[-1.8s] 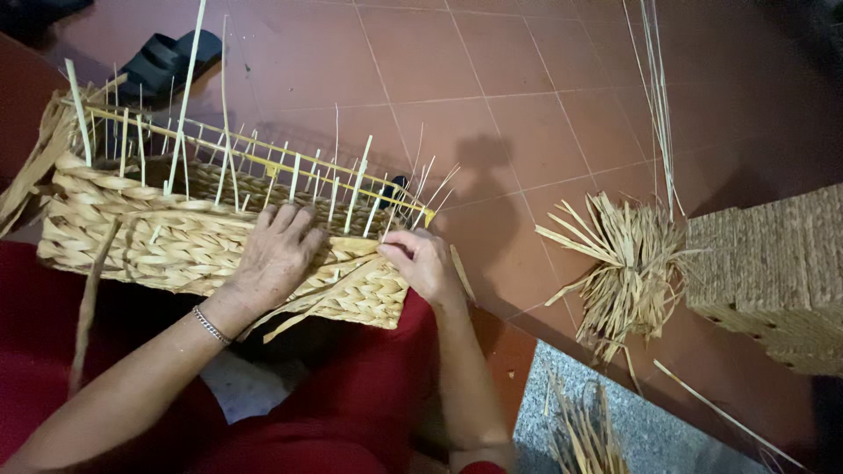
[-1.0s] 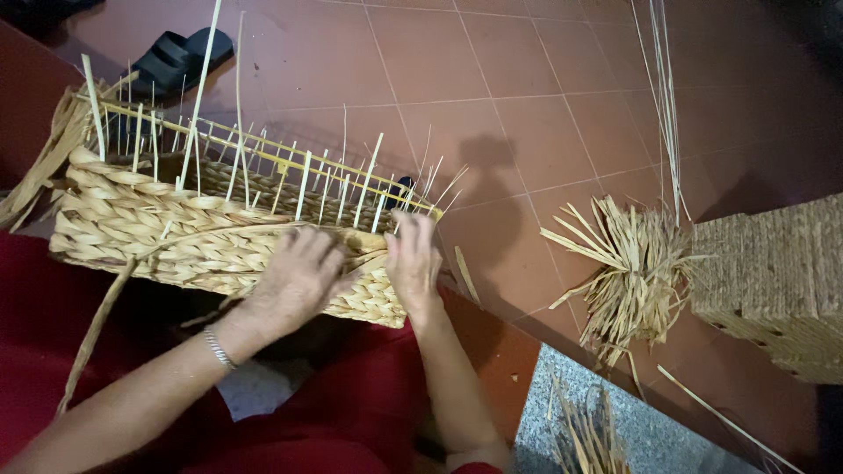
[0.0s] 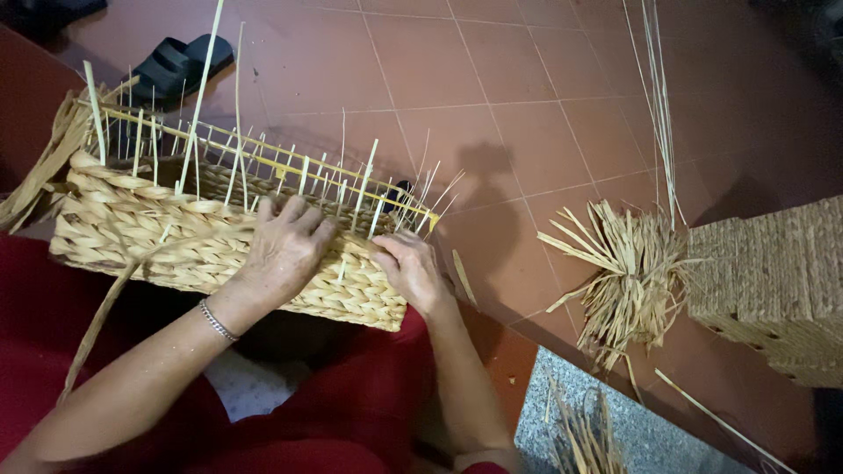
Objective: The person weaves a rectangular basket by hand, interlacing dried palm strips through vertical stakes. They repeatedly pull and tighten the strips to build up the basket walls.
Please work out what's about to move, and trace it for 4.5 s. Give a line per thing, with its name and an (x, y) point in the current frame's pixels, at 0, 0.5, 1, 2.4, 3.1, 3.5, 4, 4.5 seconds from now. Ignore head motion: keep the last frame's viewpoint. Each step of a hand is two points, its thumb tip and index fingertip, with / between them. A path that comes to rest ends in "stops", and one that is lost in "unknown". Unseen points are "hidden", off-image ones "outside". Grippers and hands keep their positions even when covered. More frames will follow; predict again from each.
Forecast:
long dried palm weaving strip: (161, 248) (153, 256) (184, 337) (167, 331) (141, 235) (237, 144) (236, 143) (282, 78)
short dried palm weaving strip: (336, 240) (359, 192) (314, 191) (306, 294) hidden hidden hidden hidden
left hand: (335, 250)/(334, 222) (368, 241)/(366, 236) (356, 272)/(357, 280) (255, 244)/(256, 224) (322, 255)/(314, 235) (347, 266)/(357, 251) (343, 228)/(347, 233) (351, 236)/(358, 225)
right hand: (374, 253)/(374, 239) (390, 247)/(395, 249) (376, 242)/(377, 228) (373, 235)/(389, 220) (364, 257)/(361, 236) (376, 240)/(377, 238) stops

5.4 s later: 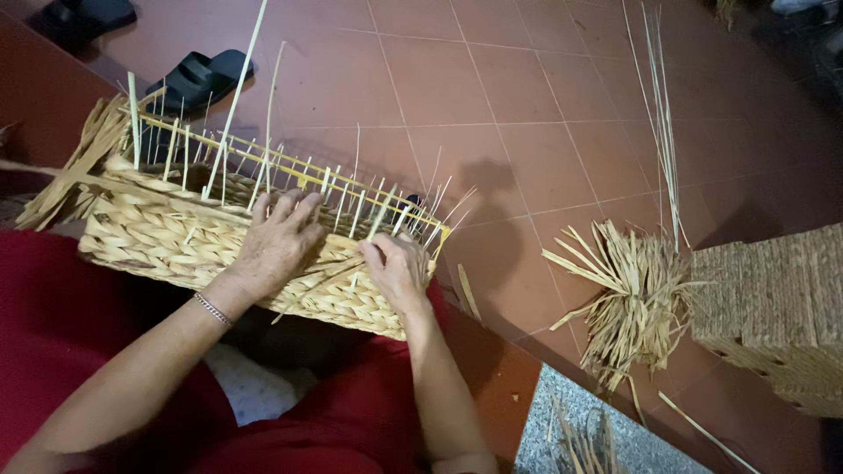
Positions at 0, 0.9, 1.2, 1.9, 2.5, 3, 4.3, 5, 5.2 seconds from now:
long dried palm weaving strip: (178, 200) (180, 229) (183, 227) (178, 282) (275, 346) (267, 352) (195, 317) (252, 155) (258, 141)
short dried palm weaving strip: (316, 279) (234, 270) (230, 268) (314, 192) (325, 235) (323, 249) (283, 224) hidden hidden
left hand: (317, 247)/(317, 233) (327, 271)/(321, 253) (327, 268)/(323, 254) (358, 242)/(355, 226) (322, 238)/(330, 213) (319, 242)/(303, 250) (324, 297)/(300, 274) (335, 265)/(346, 250) (351, 229)/(337, 219)
right hand: (365, 245)/(365, 250) (367, 232)/(361, 230) (362, 263)/(360, 241) (371, 243)/(367, 244) (359, 251)/(355, 243) (360, 236)/(364, 242) (356, 266)/(347, 232) (359, 239)/(359, 244) (361, 238)/(359, 236)

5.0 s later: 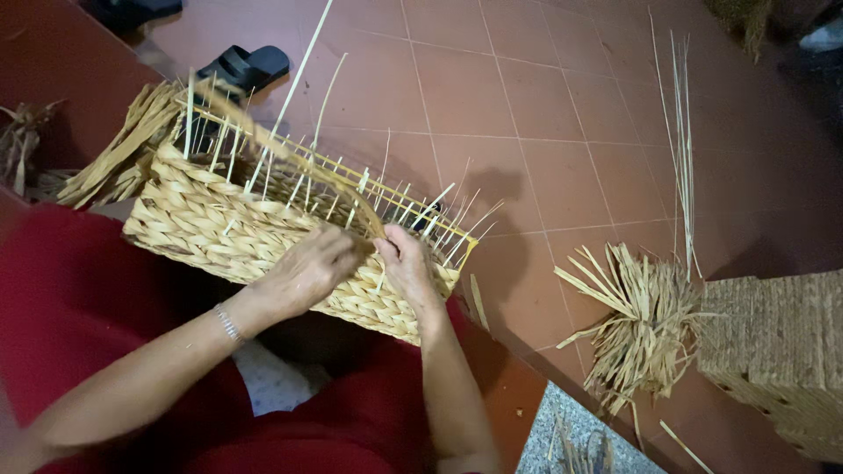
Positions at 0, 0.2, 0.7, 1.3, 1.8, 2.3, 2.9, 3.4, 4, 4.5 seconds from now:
long dried palm weaving strip: (283, 151) (290, 138) (268, 177) (233, 220) (239, 206) (228, 202) (220, 200) (205, 252) (210, 248) (215, 255)
short dried palm weaving strip: hidden hidden hidden (321, 276) (330, 265) (347, 238) (367, 209) (328, 210) (328, 243) hidden
left hand: (355, 266)/(367, 252) (371, 231)/(359, 220) (360, 262)/(353, 270) (312, 251)/(307, 237) (340, 272)/(329, 252) (336, 233)/(335, 215) (359, 228)/(344, 229) (340, 263)/(356, 248) (322, 235)/(329, 207) (330, 242)/(327, 228)
right hand: (378, 242)/(377, 247) (381, 241)/(379, 239) (372, 236)/(370, 232) (375, 231)/(374, 236) (364, 226)/(359, 222) (357, 243)/(357, 237) (370, 238)/(368, 232) (359, 232)/(360, 228) stops

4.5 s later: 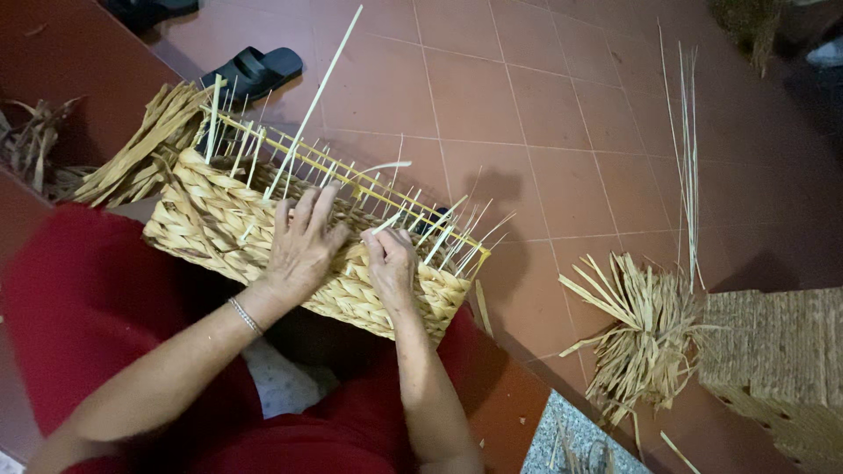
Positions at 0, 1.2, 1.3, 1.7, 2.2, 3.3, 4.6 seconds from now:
rectangular woven basket with stakes: (315, 242) (307, 251) (308, 243) (307, 236) (312, 246) (365, 248) (330, 241)
long dried palm weaving strip: (230, 257) (252, 271) (252, 271) (252, 271) (252, 271) hidden hidden
wide flat dried palm strip: hidden hidden hidden hidden hidden outside (349, 268)
left hand: (340, 244)/(337, 231) (245, 188)/(220, 168) (195, 157)/(160, 144) (195, 172)/(162, 184) (206, 180)/(178, 177) (92, 228)/(71, 219) (358, 270)/(350, 284)
right hand: (366, 234)/(367, 233) (467, 281)/(470, 272) (480, 286)/(485, 276) (460, 270)/(466, 256) (469, 270)/(472, 259) (510, 276)/(503, 272) (396, 225)/(394, 219)

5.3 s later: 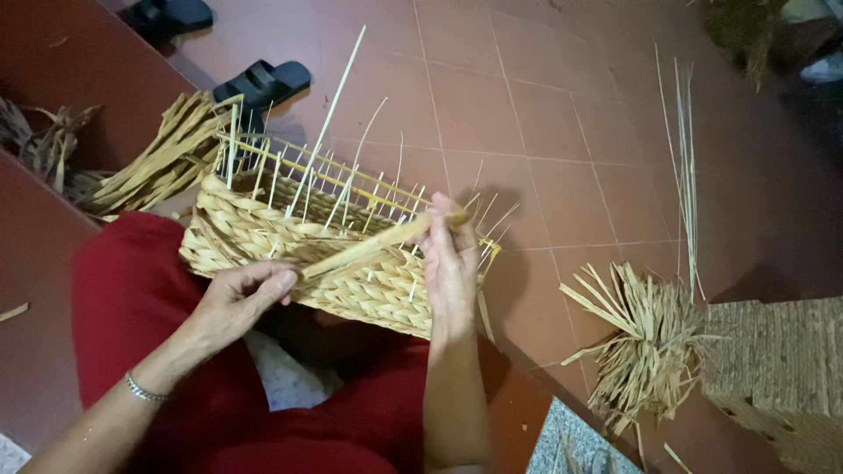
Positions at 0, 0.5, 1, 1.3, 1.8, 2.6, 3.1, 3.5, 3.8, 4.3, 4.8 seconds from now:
wide flat dried palm strip: (329, 263) (334, 272) (345, 261) (212, 271) (221, 234) (283, 279) (249, 278) (276, 285) (245, 350) (293, 310) (247, 343)
left hand: (284, 279)/(299, 280) (319, 284)/(332, 277) (340, 270)/(352, 270) (300, 271)/(325, 230) (265, 251)/(276, 229) (265, 281)/(263, 272) (271, 283)/(270, 274) (261, 305)/(273, 277) (290, 304)/(296, 314) (311, 318)/(311, 280) (300, 275)/(319, 264)
right hand: (437, 221)/(435, 200) (391, 232)/(390, 221) (393, 234)/(404, 211) (374, 254)/(366, 219) (352, 279)/(349, 282) (336, 285)/(344, 294) (323, 289)/(323, 275) (335, 290)/(330, 295) (333, 283)/(328, 277) (330, 288)/(328, 285) (323, 276)/(322, 269)

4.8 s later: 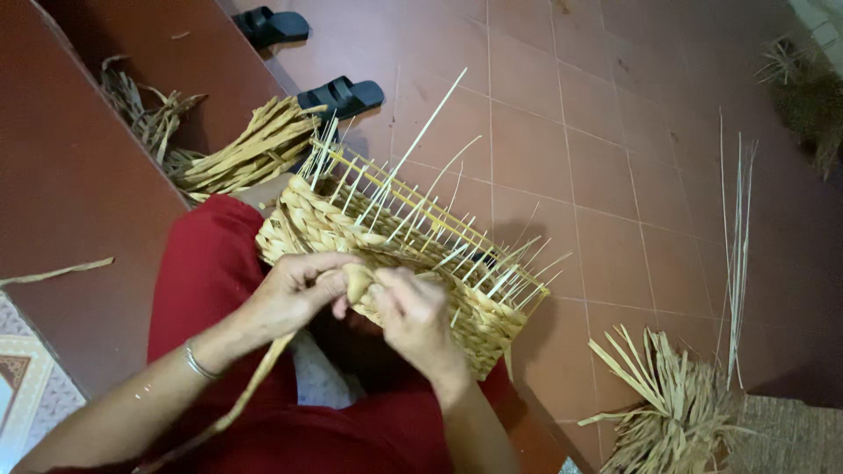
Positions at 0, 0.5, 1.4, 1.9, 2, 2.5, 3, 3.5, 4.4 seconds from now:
wide flat dried palm strip: (290, 334) (348, 294) (357, 316) (348, 299) (350, 301) (354, 324) (385, 287) (385, 300) (331, 248)
left hand: (349, 280)/(368, 273) (340, 295)/(348, 286) (389, 287)/(376, 313) (374, 284)/(370, 301) (377, 283)/(370, 300) (385, 289)/(384, 311) (392, 284)/(389, 307) (341, 338)/(342, 358) (109, 295)/(120, 277)
right hand: (372, 285)/(372, 278) (458, 250)/(448, 268) (419, 251)/(418, 250) (419, 241)/(406, 231) (412, 245)/(400, 234) (435, 223)/(415, 225) (491, 163)/(473, 161) (573, 153)/(553, 147) (507, 207)/(508, 193)

